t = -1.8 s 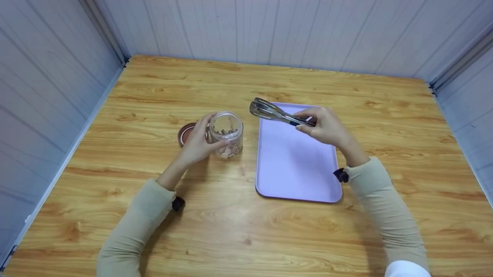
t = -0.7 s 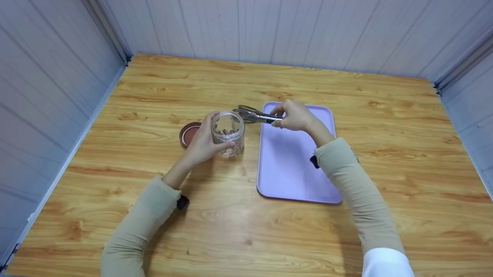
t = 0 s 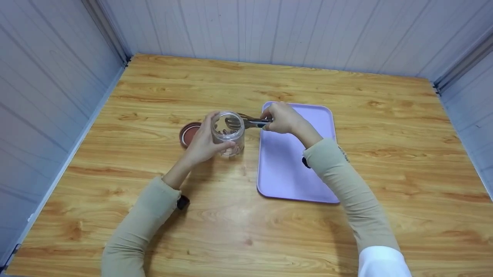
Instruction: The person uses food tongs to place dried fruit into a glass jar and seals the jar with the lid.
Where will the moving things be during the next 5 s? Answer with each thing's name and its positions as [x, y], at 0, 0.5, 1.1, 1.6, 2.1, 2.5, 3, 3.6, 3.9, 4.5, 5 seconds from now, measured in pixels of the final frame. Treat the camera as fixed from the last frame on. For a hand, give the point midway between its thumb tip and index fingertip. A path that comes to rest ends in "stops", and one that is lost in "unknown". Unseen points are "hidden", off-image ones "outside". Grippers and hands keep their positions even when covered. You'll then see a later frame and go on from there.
metal food tongs: [256, 122] [258, 121] [258, 120] [256, 122] [254, 124] [255, 123] [272, 117] [295, 115] [302, 116] [307, 115] [289, 116]
clear glass jar: [229, 135] [229, 135] [226, 137] [219, 143] [219, 143] [219, 143] [220, 143] [225, 140] [228, 137] [234, 135] [235, 135]
small dried fruit piece: hidden hidden hidden hidden hidden hidden hidden [264, 106] [270, 105] [272, 103] [250, 105]
left hand: [225, 126] [225, 127] [221, 130] [215, 135] [215, 136] [215, 135] [215, 135] [221, 132] [224, 130] [230, 127] [231, 127]
right hand: [260, 125] [263, 123] [261, 124] [260, 125] [257, 124] [259, 124] [276, 119] [301, 119] [310, 121] [318, 121] [299, 122]

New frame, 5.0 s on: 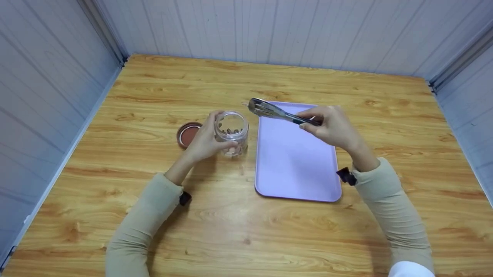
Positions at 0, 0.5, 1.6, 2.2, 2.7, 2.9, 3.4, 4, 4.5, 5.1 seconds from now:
metal food tongs: [286, 115] [268, 122] [297, 111] [334, 100] [360, 107] [372, 115] [380, 134] [381, 147] [378, 154] [376, 156]
right hand: [296, 121] [277, 125] [303, 117] [336, 111] [360, 118] [371, 125] [379, 138] [377, 145] [372, 149] [371, 151]

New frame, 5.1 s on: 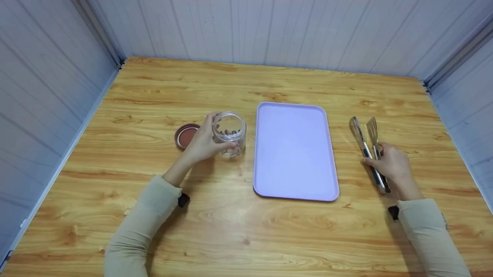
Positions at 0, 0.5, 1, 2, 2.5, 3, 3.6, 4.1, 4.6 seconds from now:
left hand: [226, 127] [221, 124] [193, 111] [182, 133] stops
right hand: [368, 151] [374, 136] [351, 122] [262, 130] [244, 127] [234, 132] [232, 131] [233, 132] [236, 126]

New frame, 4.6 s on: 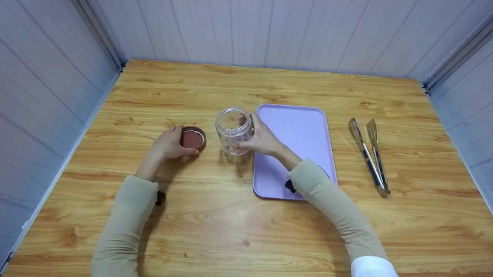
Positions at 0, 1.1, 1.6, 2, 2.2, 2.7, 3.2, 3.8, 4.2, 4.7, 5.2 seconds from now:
clear glass jar: [235, 132] [272, 140] [283, 149] [286, 152] [289, 153] [291, 154] [290, 157] [286, 160] [284, 162] stops
reddish-brown jar lid: [193, 139] [197, 121] [198, 121] [202, 122] [203, 122] [209, 128] [229, 139] [253, 153] [261, 157] [266, 160] [267, 162]
left hand: [186, 136] [190, 116] [191, 118] [193, 119] [194, 118] [197, 123] [221, 129] [253, 150] [263, 154] [269, 158] [270, 161]
right hand: [235, 128] [270, 137] [282, 145] [285, 149] [286, 150] [288, 153] [287, 156] [282, 160] [280, 163] stops

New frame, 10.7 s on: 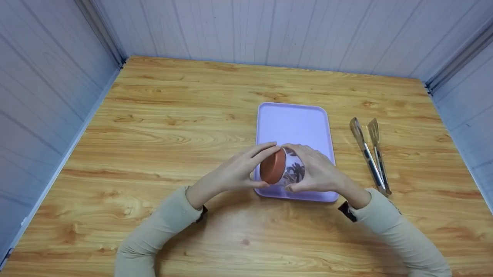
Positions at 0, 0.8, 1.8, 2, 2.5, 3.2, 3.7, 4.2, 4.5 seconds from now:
clear glass jar: [290, 168] [289, 168] [289, 167] [289, 167] [288, 165] [284, 167] [268, 174] [241, 156] [227, 148]
reddish-brown jar lid: [273, 165] [271, 165] [270, 164] [270, 165] [268, 162] [265, 160] [257, 156] [233, 139] [220, 132]
left hand: [272, 165] [273, 163] [273, 163] [273, 164] [272, 159] [271, 159] [262, 156] [237, 140] [225, 132]
right hand: [281, 166] [281, 167] [279, 167] [279, 167] [278, 164] [272, 164] [283, 156] [314, 148] [335, 145]

